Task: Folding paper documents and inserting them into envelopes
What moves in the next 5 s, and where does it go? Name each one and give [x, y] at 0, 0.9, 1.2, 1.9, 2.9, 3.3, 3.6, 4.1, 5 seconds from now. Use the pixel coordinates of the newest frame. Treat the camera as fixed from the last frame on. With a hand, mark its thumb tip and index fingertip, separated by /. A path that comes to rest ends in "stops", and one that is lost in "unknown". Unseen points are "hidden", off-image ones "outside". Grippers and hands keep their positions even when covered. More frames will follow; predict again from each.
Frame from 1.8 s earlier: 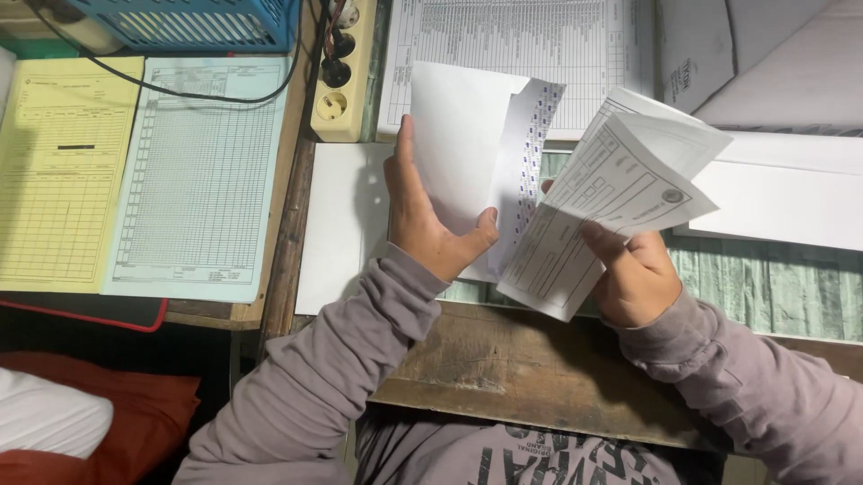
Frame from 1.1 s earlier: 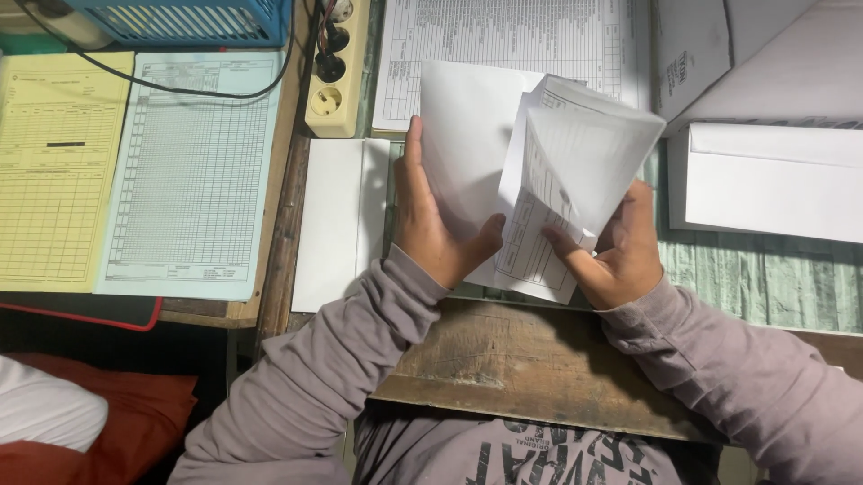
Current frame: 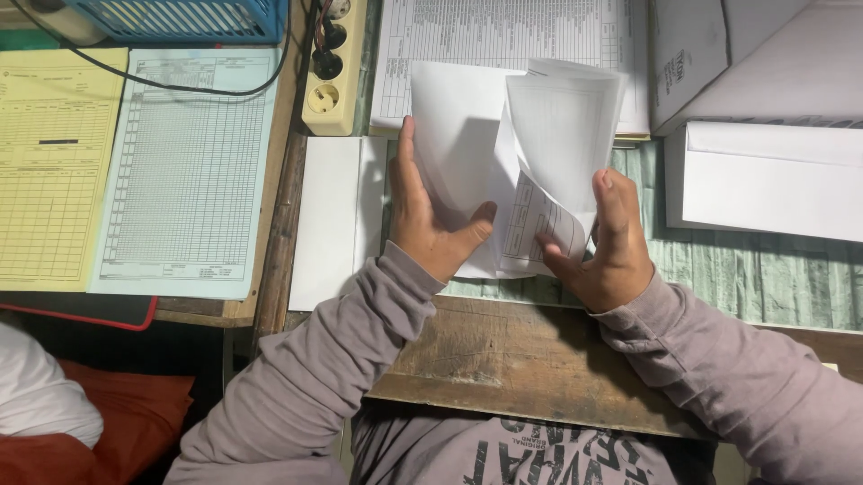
white envelope: [468, 164] [471, 165] [475, 157] [486, 172] [498, 195] [514, 214] [511, 214] [503, 208] [410, 210]
folded white form with round logo: [553, 172] [550, 182] [569, 178] [590, 194] [550, 198] hidden hidden hidden hidden
left hand: [497, 215]/[401, 122] [503, 213]/[411, 112] [505, 225]/[407, 112] [521, 241]/[405, 124] [464, 189]/[458, 159] [512, 225]/[498, 170] [508, 224]/[486, 166] [497, 216]/[471, 152] [440, 266]/[374, 136]
right hand: [547, 236]/[601, 179] [563, 221]/[559, 171] [562, 226]/[607, 141] [556, 240]/[598, 133] [581, 212]/[617, 121] [553, 230]/[556, 179] [555, 227]/[558, 170] [608, 187]/[533, 219] [551, 280]/[502, 218]

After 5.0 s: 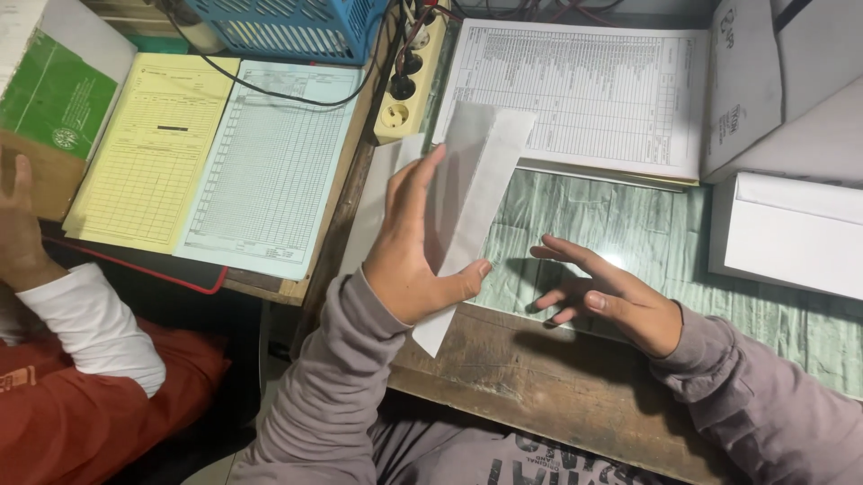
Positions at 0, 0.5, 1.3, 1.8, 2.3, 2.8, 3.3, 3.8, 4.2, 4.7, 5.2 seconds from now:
white envelope: [465, 216] [402, 219] [396, 208] [386, 219] stops
white sheet with printed tables: [573, 94] [573, 94] [573, 94] [573, 94] [572, 94] [577, 96] [647, 84] [518, 182] [525, 207] [537, 225] [595, 157]
left hand: [484, 268]/[444, 149] [431, 251]/[388, 199] [427, 253]/[427, 206] [552, 247]/[556, 209] [530, 163]/[543, 153] [539, 153]/[542, 148] [581, 189]/[594, 175] [518, 198]/[524, 149] [568, 338]/[593, 261] [613, 357]/[612, 295] [536, 206]/[488, 143]
right hand: [586, 299]/[544, 238] [580, 293]/[542, 246] [566, 301]/[538, 265] [565, 302]/[538, 269] [566, 303]/[541, 274] [566, 299]/[542, 273] [616, 245]/[601, 200] [660, 244]/[628, 182] [659, 290]/[576, 231] [620, 246]/[612, 198] [654, 224]/[673, 173]

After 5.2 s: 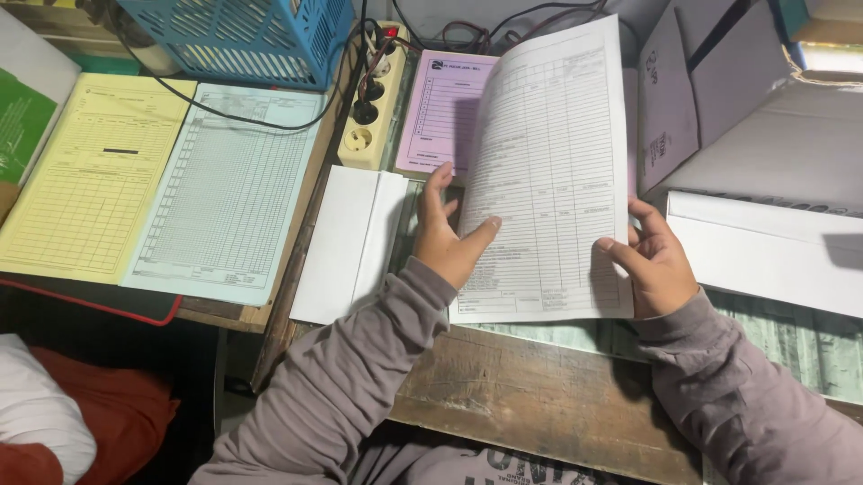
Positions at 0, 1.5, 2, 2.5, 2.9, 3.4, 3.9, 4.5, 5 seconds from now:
white sheet with printed tables: [546, 182] [593, 261] [536, 295] [528, 289] [522, 292] [524, 289] [525, 294] [528, 290] [509, 293]
left hand: [495, 227]/[448, 169] [478, 299]/[491, 201] [529, 266]/[526, 243] [513, 320]/[539, 271] [515, 332]/[540, 250] [535, 345]/[538, 249] [526, 295]/[483, 202] [539, 350]/[549, 265] [516, 362]/[526, 273]
right hand: [602, 242]/[615, 195] [690, 249]/[708, 222] [623, 327]/[612, 303] [598, 345]/[569, 319] [578, 359]/[581, 291] [575, 356]/[576, 279] [584, 360]/[582, 282] [583, 358]/[581, 281] [560, 361]/[559, 284]

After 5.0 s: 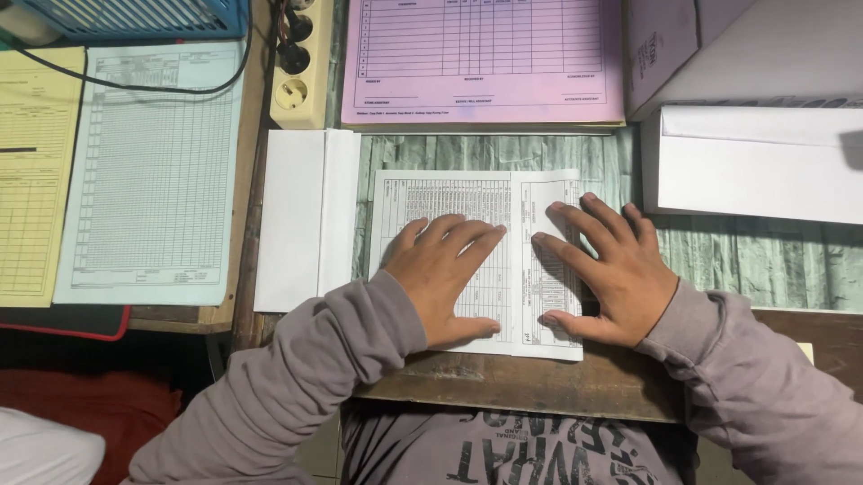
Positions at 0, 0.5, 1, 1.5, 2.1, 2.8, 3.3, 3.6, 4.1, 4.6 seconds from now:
left hand: [500, 328]/[501, 231] [522, 305]/[514, 209] [521, 304]/[514, 208] [524, 314]/[513, 209] stops
right hand: [548, 321]/[539, 238] [547, 320]/[537, 236] [546, 320]/[538, 232] [546, 324]/[537, 234] [536, 293]/[553, 198] [589, 444]/[573, 341] [529, 259]/[565, 182] [539, 330]/[555, 236] [592, 413]/[567, 332] [567, 266]/[562, 190]

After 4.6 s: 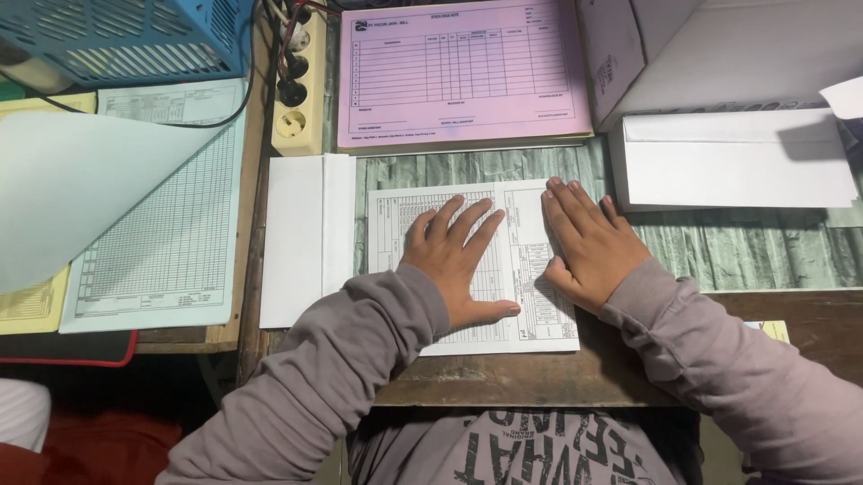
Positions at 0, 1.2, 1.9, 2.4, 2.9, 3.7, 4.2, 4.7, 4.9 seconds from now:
white sheet with printed tables: [472, 267] [522, 219] [515, 230] [519, 245] [513, 243] [491, 241] stops
left hand: [519, 310]/[500, 214] [379, 208]/[355, 135] [499, 291]/[510, 212] [502, 302]/[509, 245] [496, 292]/[508, 237] [488, 263]/[490, 194] [501, 282]/[490, 202] [501, 287]/[491, 205] [501, 288]/[494, 209]
right hand: [555, 266]/[544, 197] [614, 236]/[624, 214] [583, 270]/[567, 260] [570, 257]/[572, 243] [540, 259]/[569, 198] [528, 272]/[519, 226] [531, 289]/[531, 201] [537, 295]/[532, 205] [537, 295]/[530, 205]

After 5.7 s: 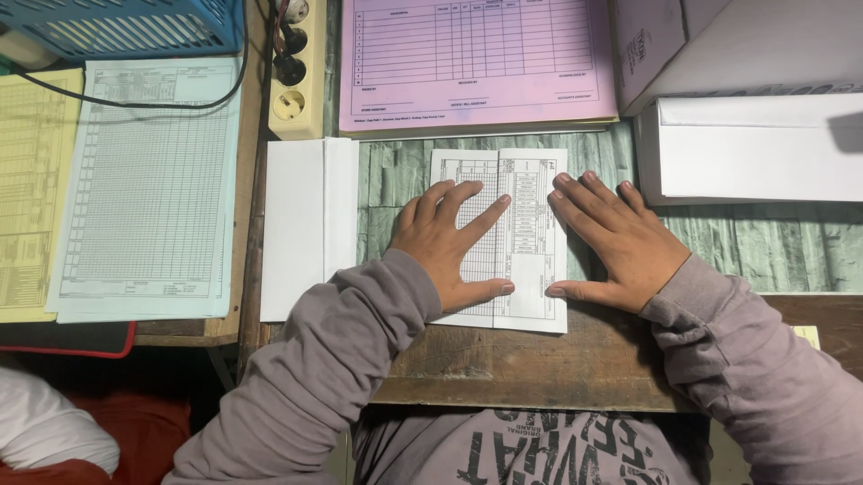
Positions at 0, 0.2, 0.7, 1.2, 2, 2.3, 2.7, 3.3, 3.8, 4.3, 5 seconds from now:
white sheet with printed tables: [499, 240] [498, 241] [498, 240] [499, 241] [499, 243] [499, 243] [497, 241] [497, 242] [495, 241] [498, 238] [505, 221]
left hand: [510, 287]/[506, 200] [510, 290]/[505, 200] [509, 291]/[505, 201] [510, 292]/[504, 200] [510, 293]/[503, 200] [510, 294]/[505, 200] [508, 293]/[502, 199] [510, 302]/[495, 184] [511, 306]/[486, 182] [514, 304]/[491, 182] [510, 323]/[487, 170]
right hand: [549, 296]/[547, 196] [549, 296]/[547, 197] [533, 258]/[549, 176] [549, 296]/[549, 203] [538, 323]/[548, 225] [521, 252]/[551, 170] [533, 341]/[556, 245] [547, 285]/[542, 253] [516, 211]/[494, 159] [539, 205]/[583, 107] [545, 200]/[561, 130]

